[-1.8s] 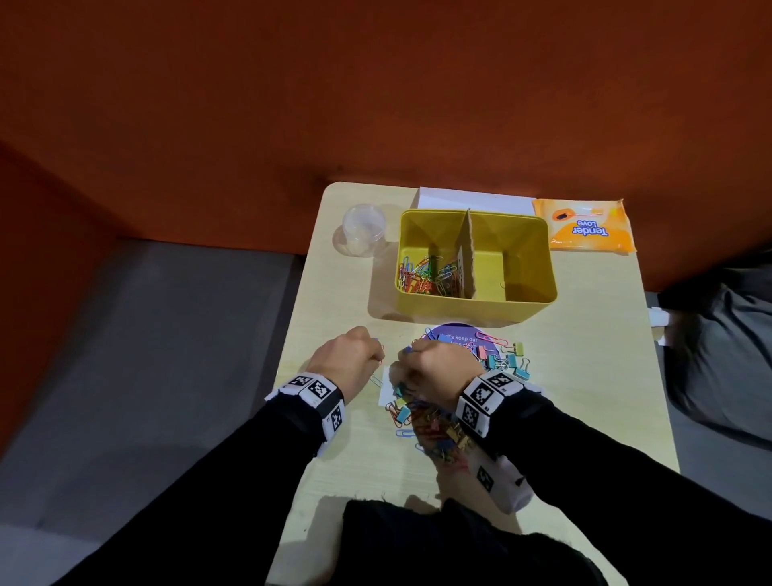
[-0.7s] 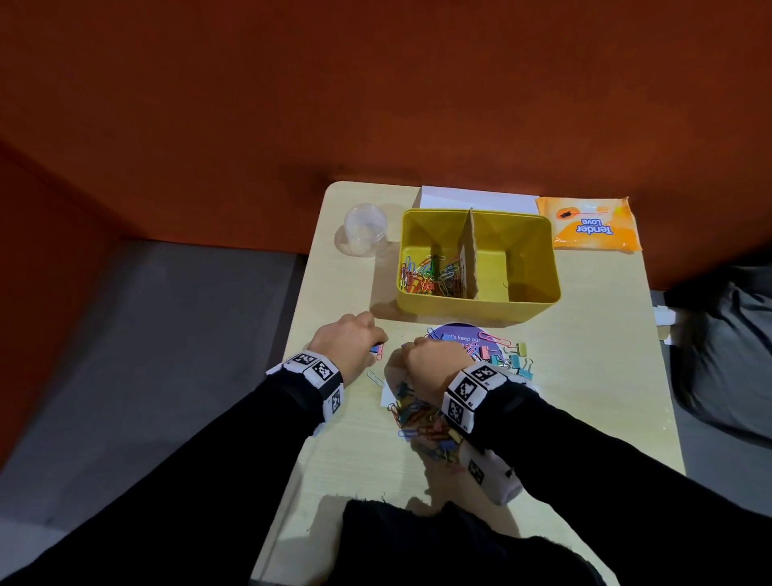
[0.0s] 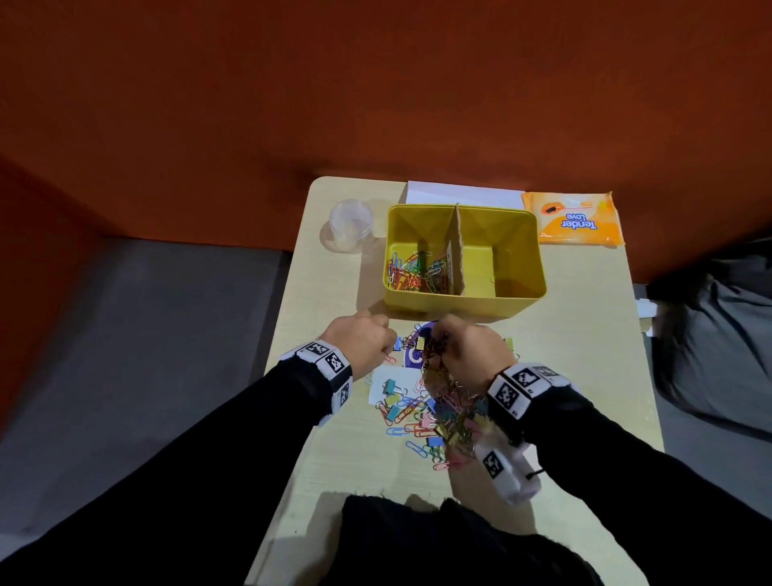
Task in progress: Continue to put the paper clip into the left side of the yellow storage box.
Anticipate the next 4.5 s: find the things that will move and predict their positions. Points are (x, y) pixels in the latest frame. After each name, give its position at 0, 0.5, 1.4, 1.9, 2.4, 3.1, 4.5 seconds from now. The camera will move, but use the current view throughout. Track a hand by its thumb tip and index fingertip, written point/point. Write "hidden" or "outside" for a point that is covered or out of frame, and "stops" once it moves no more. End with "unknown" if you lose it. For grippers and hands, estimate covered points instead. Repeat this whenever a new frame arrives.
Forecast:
white paper clip: (362, 378) (362, 378) (362, 378) (362, 378) (362, 378) hidden (408, 267)
left hand: (385, 346)/(388, 349) (376, 354)/(394, 344) (354, 355)/(367, 369) (328, 400)/(330, 400) (326, 398)/(337, 393) (361, 374)/(368, 365) (395, 260)/(411, 248)
right hand: (444, 349)/(437, 337) (462, 344)/(451, 330) (458, 328)/(448, 331) (457, 337)/(460, 336) (469, 357)/(450, 356) (418, 398)/(401, 387) (444, 266)/(435, 250)

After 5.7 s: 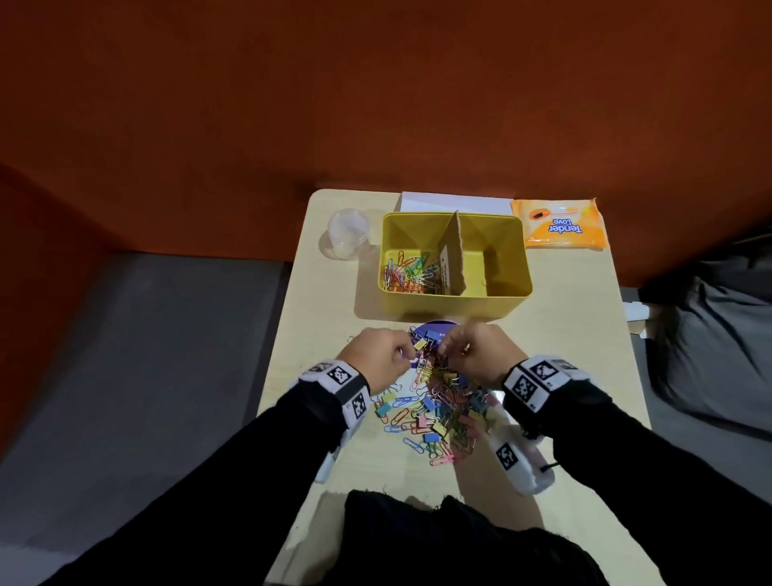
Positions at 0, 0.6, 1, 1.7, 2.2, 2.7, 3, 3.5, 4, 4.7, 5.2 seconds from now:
left hand: (403, 359)/(413, 360) (394, 338)/(407, 326) (394, 338)/(396, 340) (396, 337)/(398, 333) (395, 343)/(400, 339) (397, 340)/(399, 340) (400, 344)/(398, 339) (398, 354)/(411, 342) (418, 347)/(418, 358) (422, 340)/(415, 350) (421, 346)/(414, 351)
right hand: (456, 360)/(442, 359) (445, 364)/(440, 355) (456, 366)/(457, 364) (450, 335)/(445, 342) (462, 326)/(457, 329) (437, 349)/(436, 339) (436, 350)/(441, 348) (476, 327)/(478, 331) (491, 323)/(496, 344) (473, 339)/(468, 330) (465, 342)/(472, 344)

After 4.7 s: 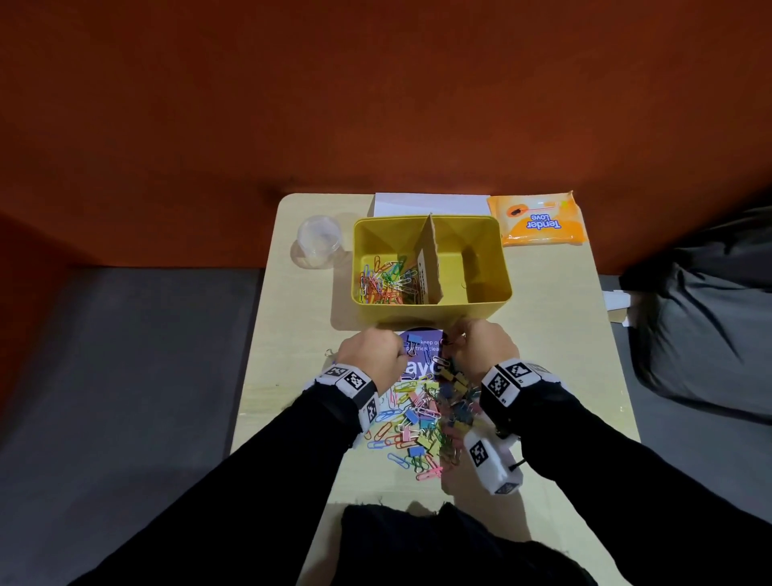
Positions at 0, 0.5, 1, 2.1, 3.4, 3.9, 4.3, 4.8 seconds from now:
teal binder clip: hidden hidden (455, 367) (416, 372) hidden hidden hidden hidden
pink paper clip: (450, 341) (449, 341) hidden (424, 360) hidden hidden hidden hidden
left hand: (402, 350)/(397, 360) (401, 356)/(395, 362) (387, 349)/(378, 364) (412, 358)/(414, 379) (376, 247)/(389, 254) (388, 316)/(399, 322) (414, 323)/(422, 322) (395, 335)/(398, 337)
right hand: (455, 345)/(450, 335) (447, 349)/(453, 352) (447, 343)/(451, 349) (434, 349)/(436, 354) (404, 243)/(393, 242) (427, 344)/(428, 355) (439, 352)/(417, 340) (432, 357)/(421, 350)

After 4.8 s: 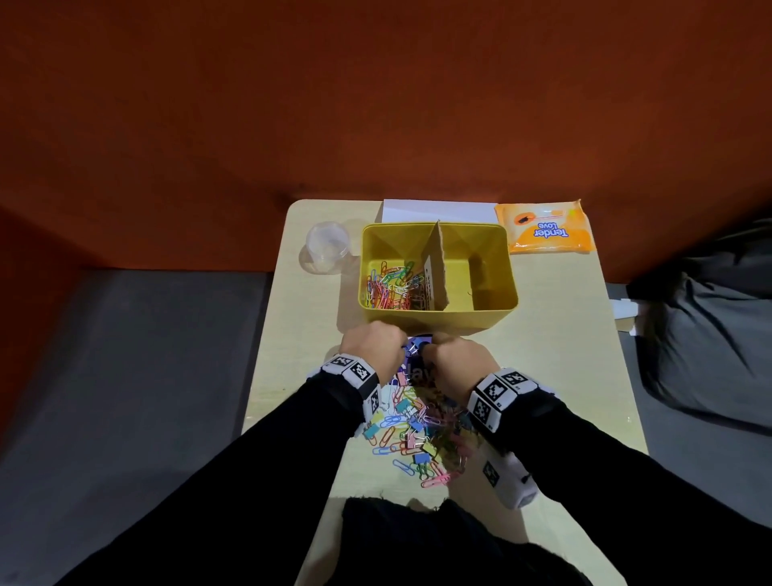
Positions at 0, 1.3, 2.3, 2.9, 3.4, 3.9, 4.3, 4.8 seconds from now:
bunch of white paper clips: hidden hidden hidden (385, 363) (377, 283) hidden hidden hidden
left hand: (401, 342)/(404, 344) (386, 359)/(383, 360) (398, 385)/(387, 383) (387, 349)/(384, 359) (381, 262)/(398, 264) (379, 297)/(390, 305) (389, 382)/(388, 388) (386, 381)/(385, 381)
right hand: (438, 364)/(427, 356) (423, 383)/(419, 368) (456, 375)/(445, 380) (431, 349)/(424, 363) (411, 261)/(406, 267) (415, 322)/(412, 324) (423, 374)/(417, 367) (408, 377)/(413, 360)

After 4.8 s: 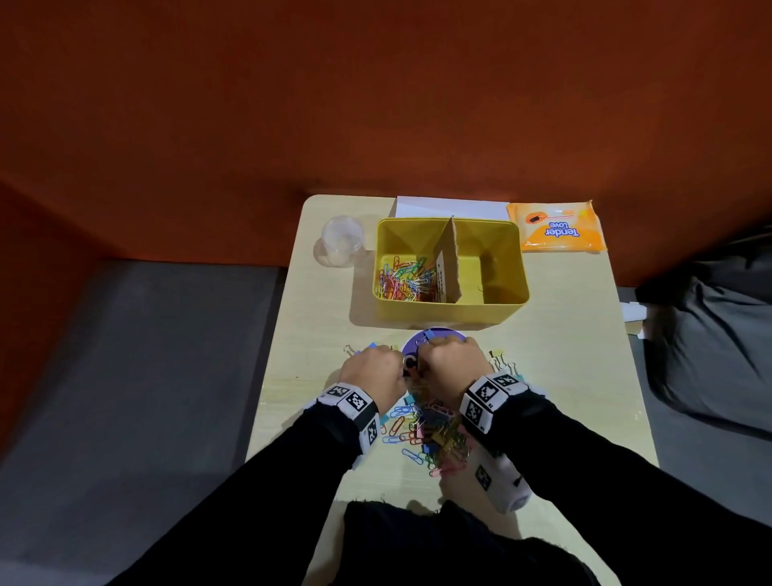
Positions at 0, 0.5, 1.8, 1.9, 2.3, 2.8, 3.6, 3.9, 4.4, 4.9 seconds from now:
yellow paper clip: hidden hidden hidden hidden hidden hidden hidden hidden (446, 365) (432, 353)
left hand: (397, 371)/(396, 372) (374, 373)/(382, 365) (384, 374)/(388, 376) (384, 376)/(389, 376) (384, 378)/(386, 374) (363, 369)/(367, 371) (375, 377)/(378, 379) (376, 374)/(377, 373) (379, 378)/(375, 373) (389, 358)/(393, 356)
right hand: (419, 368)/(424, 352) (431, 367)/(433, 357) (424, 377)/(432, 369) (418, 373)/(430, 367) (442, 372)/(437, 357) (424, 371)/(420, 373) (428, 385)/(418, 382) (442, 368)/(437, 367) (450, 363)/(451, 365) (432, 351)/(437, 351)

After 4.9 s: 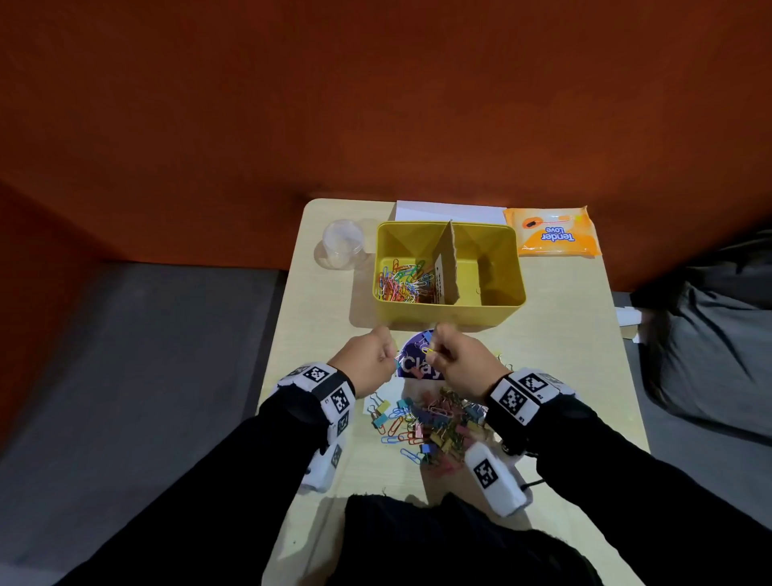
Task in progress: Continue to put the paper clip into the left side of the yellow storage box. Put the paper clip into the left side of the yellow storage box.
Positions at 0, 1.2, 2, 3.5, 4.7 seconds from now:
left hand: (388, 358)/(393, 356) (384, 294)/(394, 285) (385, 436)/(381, 437) (369, 419)/(375, 432) (389, 443)/(384, 442)
right hand: (431, 351)/(435, 352) (427, 304)/(419, 298) (439, 436)/(437, 430) (437, 479)/(422, 454) (408, 443)/(408, 415)

